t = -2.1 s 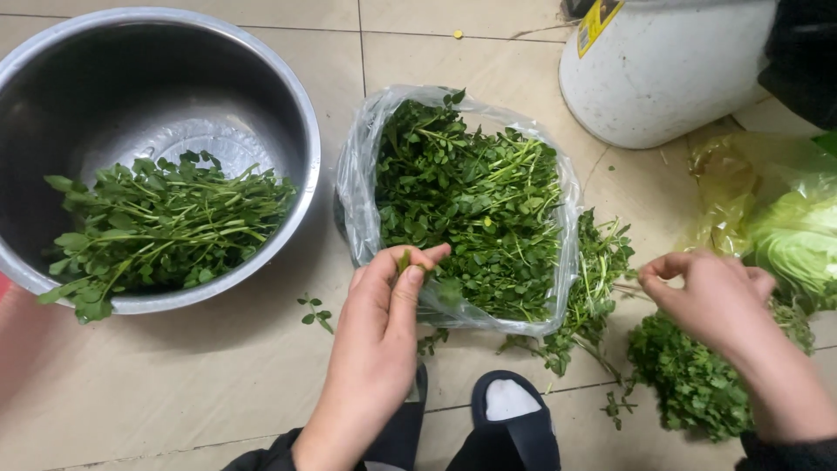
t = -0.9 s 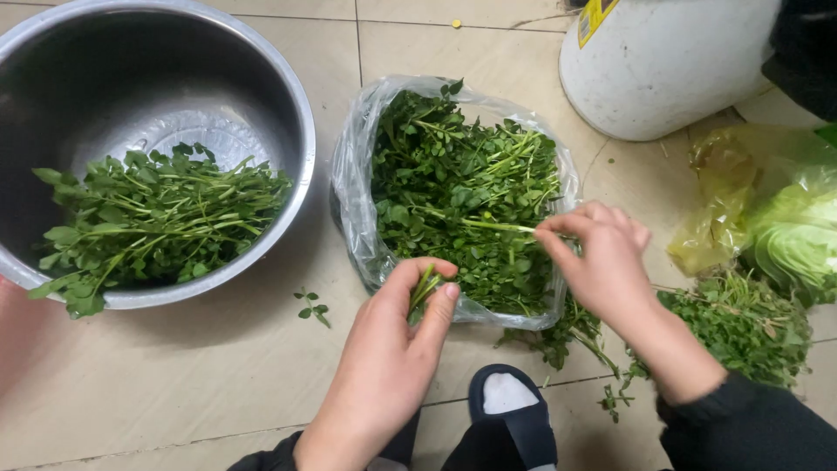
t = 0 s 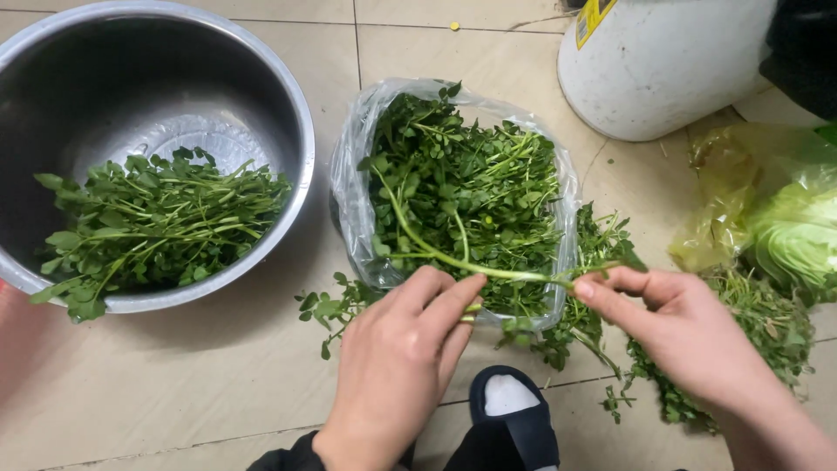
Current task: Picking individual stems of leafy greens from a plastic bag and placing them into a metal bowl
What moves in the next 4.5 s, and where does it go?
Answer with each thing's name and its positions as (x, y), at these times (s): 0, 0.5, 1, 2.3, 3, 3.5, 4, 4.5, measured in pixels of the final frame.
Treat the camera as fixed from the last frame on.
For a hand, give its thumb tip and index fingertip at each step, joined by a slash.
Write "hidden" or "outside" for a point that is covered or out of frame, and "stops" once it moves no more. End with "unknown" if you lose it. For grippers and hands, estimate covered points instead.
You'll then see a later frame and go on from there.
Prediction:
small bunch of leafy sprigs: (360, 306) (356, 311) (380, 251) (279, 330) (299, 335) (355, 342) (355, 338) (276, 282)
long branching green stem: (477, 268) (496, 307) (633, 256) hidden hidden hidden hidden hidden
leafy green stem: hidden hidden hidden (512, 241) (600, 285) (536, 338) (532, 316) (643, 264)
left hand: (469, 317)/(478, 278) (481, 323)/(486, 296) (399, 261)/(416, 234) (407, 270)/(422, 252) (439, 287)/(443, 278) (502, 366)/(541, 346) (519, 366)/(530, 348) (249, 234)/(272, 212)
right hand: (584, 289)/(582, 316) (564, 322)/(547, 327) (658, 272)/(656, 300) (559, 257)/(553, 246) (630, 264)/(609, 260) (551, 308)/(535, 305) (547, 299)/(527, 316) (643, 259)/(642, 268)

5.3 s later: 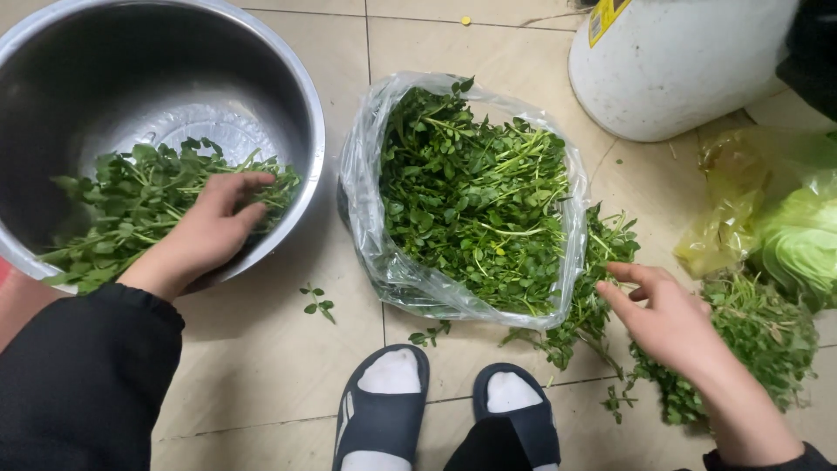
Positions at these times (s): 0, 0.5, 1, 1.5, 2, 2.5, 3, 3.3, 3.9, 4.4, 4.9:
small bunch of leafy sprigs: (183, 203) (162, 212) (165, 213) (165, 213) hidden hidden hidden hidden hidden hidden hidden
slender pale green stem: (513, 233) (513, 233) (499, 239) (507, 284) (506, 295) (654, 248) hidden hidden hidden hidden hidden
handful of leafy tips: hidden hidden hidden hidden hidden (425, 256) (401, 318) (410, 319) (425, 273) (436, 275) hidden
thick forked green stem: hidden hidden hidden hidden hidden hidden hidden (518, 224) (524, 238) (525, 256) (519, 284)
left hand: (261, 206)/(275, 180) (262, 226)/(261, 197) (450, 280)/(446, 270) (486, 288)/(489, 269) (481, 290)/(489, 282) (363, 222)/(375, 213) (420, 242)/(426, 238) (433, 267)/(434, 257) (445, 274)/(452, 265) (456, 281)/(465, 272) (513, 318)/(520, 294)
right hand: (595, 286)/(600, 267) (553, 255)/(552, 242) (533, 254)/(534, 244) (561, 296)/(545, 301) (550, 310)/(537, 314) (676, 257)/(677, 259) (545, 242)/(548, 230) (561, 231)/(564, 224) (584, 242)/(582, 238) (600, 260)/(587, 262) (564, 287)/(551, 303)

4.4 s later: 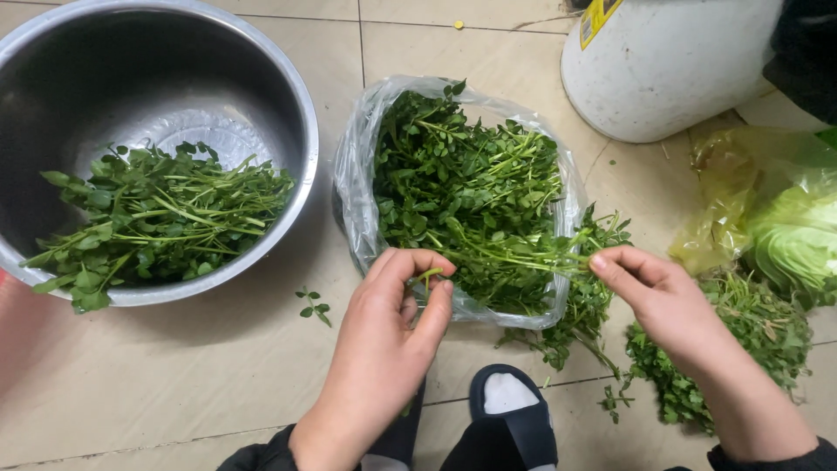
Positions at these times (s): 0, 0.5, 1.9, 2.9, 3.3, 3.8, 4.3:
handful of leafy tips: (426, 280) hidden (379, 305) (150, 238) (150, 238) hidden hidden
thick forked green stem: (517, 259) (510, 287) (503, 257) (503, 259) (511, 277) (503, 280) (512, 264)
left hand: (446, 286)/(455, 277) (504, 322)/(510, 297) (375, 237)/(384, 225) (317, 234)/(350, 215) (525, 312)/(518, 295) (512, 305)/(515, 297) (440, 263)/(453, 245)
right hand: (590, 262)/(578, 264) (555, 290)/(542, 306) (572, 282)/(560, 289) (573, 280)/(559, 290) (550, 298)/(534, 310) (542, 301)/(528, 311) (582, 285)/(565, 292)

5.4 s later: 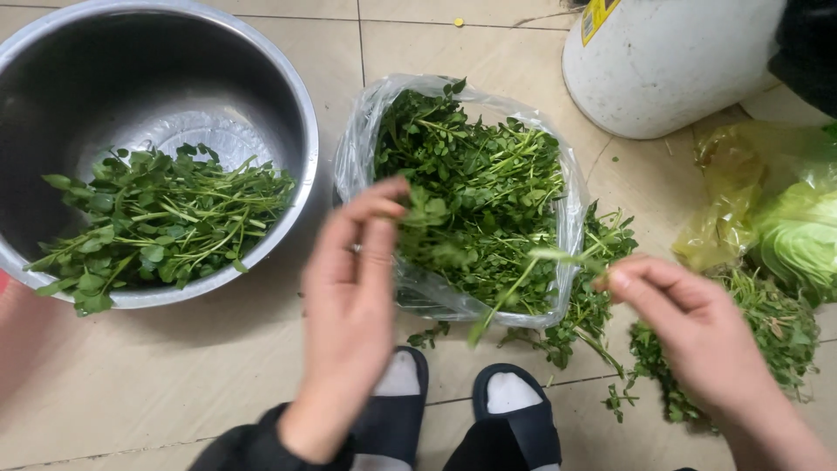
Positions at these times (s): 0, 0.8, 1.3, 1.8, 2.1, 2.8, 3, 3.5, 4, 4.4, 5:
thick forked green stem: (547, 258) (625, 216) (605, 236) (636, 218) hidden hidden hidden hidden hidden hidden hidden
straight leafy green stalk: hidden hidden hidden hidden hidden hidden hidden (518, 239) (521, 247) (550, 226) (505, 260)
left hand: (386, 226)/(407, 206) (193, 180)/(236, 150) (232, 250)/(208, 177) (209, 261)/(201, 164) (267, 266)/(271, 168) (457, 360)/(459, 314) (453, 353)/(456, 307) (455, 357)/(456, 304) (452, 364)/(449, 313) (459, 353)/(462, 311) (471, 288)/(472, 275)
right hand: (617, 284)/(596, 282) (680, 247)/(663, 260) (647, 260)/(635, 267) (680, 259)/(661, 260) (636, 273)/(636, 264) (515, 255)/(519, 250) (589, 242)/(592, 239) (549, 260)/(553, 245) (554, 256)/(556, 254) (597, 243)/(595, 237) (565, 275)/(549, 277)

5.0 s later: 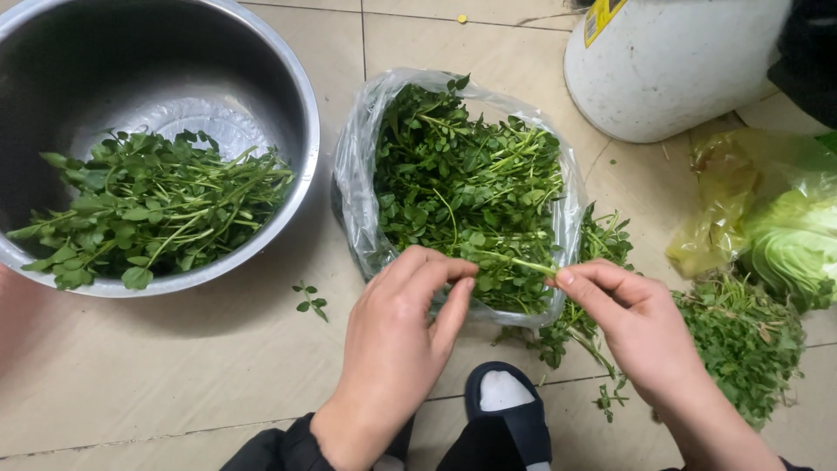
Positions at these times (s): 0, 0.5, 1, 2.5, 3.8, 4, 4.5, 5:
straight leafy green stalk: (504, 259) (501, 266) (499, 275) (508, 295) (520, 286) (520, 290) (553, 266) hidden
small bundle of green shoots: hidden hidden hidden hidden hidden hidden (414, 256) (377, 285)
left hand: (469, 285)/(471, 272) (438, 254)/(446, 248) (479, 281)/(488, 262) (513, 309)/(508, 283) (486, 289)/(501, 270) (493, 301)/(506, 287) (442, 247)/(455, 235) (372, 218)/(393, 222)
right hand: (562, 275)/(546, 277) (552, 282)/(538, 285) (543, 290)/(531, 297) (523, 305)/(517, 304) (568, 296)/(550, 293) (562, 298)/(546, 303) (586, 281)/(573, 274) (602, 256)/(605, 227)

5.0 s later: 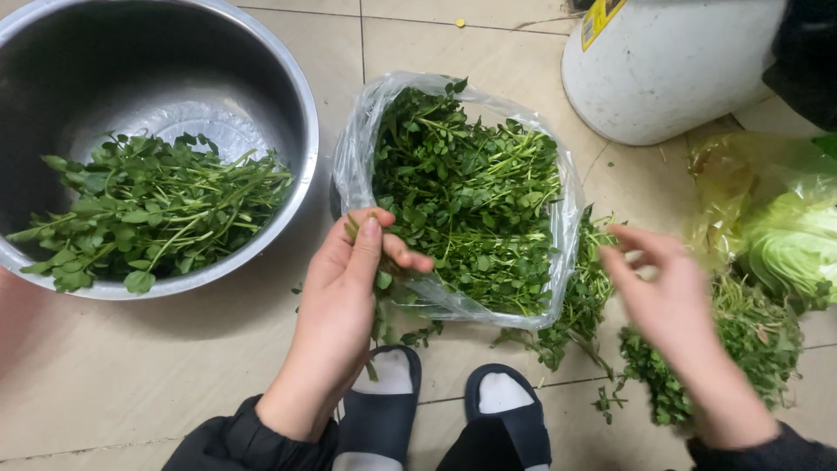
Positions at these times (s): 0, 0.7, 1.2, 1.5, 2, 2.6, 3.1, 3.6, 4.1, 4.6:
small bundle of green shoots: (377, 288) (385, 310) (408, 317) (421, 328) (415, 333) (391, 312) (403, 330) (416, 330) (162, 185) (169, 196)
thin sprig with small leaves: hidden (460, 250) (458, 329) (452, 347) (444, 337) hidden hidden hidden hidden hidden
left hand: (372, 221)/(393, 225) (404, 238)/(410, 239) (451, 261)/(466, 272) (476, 290)/(475, 314) (435, 273)/(448, 276) (400, 248)/(411, 247) (422, 256)/(421, 266) (437, 273)/(441, 281) (205, 183)/(203, 154) (246, 230)/(219, 157)
right hand: (602, 258)/(604, 230) (459, 252)/(457, 263) (456, 326)/(455, 341) (480, 288)/(466, 267) (479, 329)/(473, 326) (503, 267)/(501, 255) (477, 248)/(479, 250) (455, 308)/(448, 296) (479, 303)/(465, 297) (486, 306)/(477, 300)

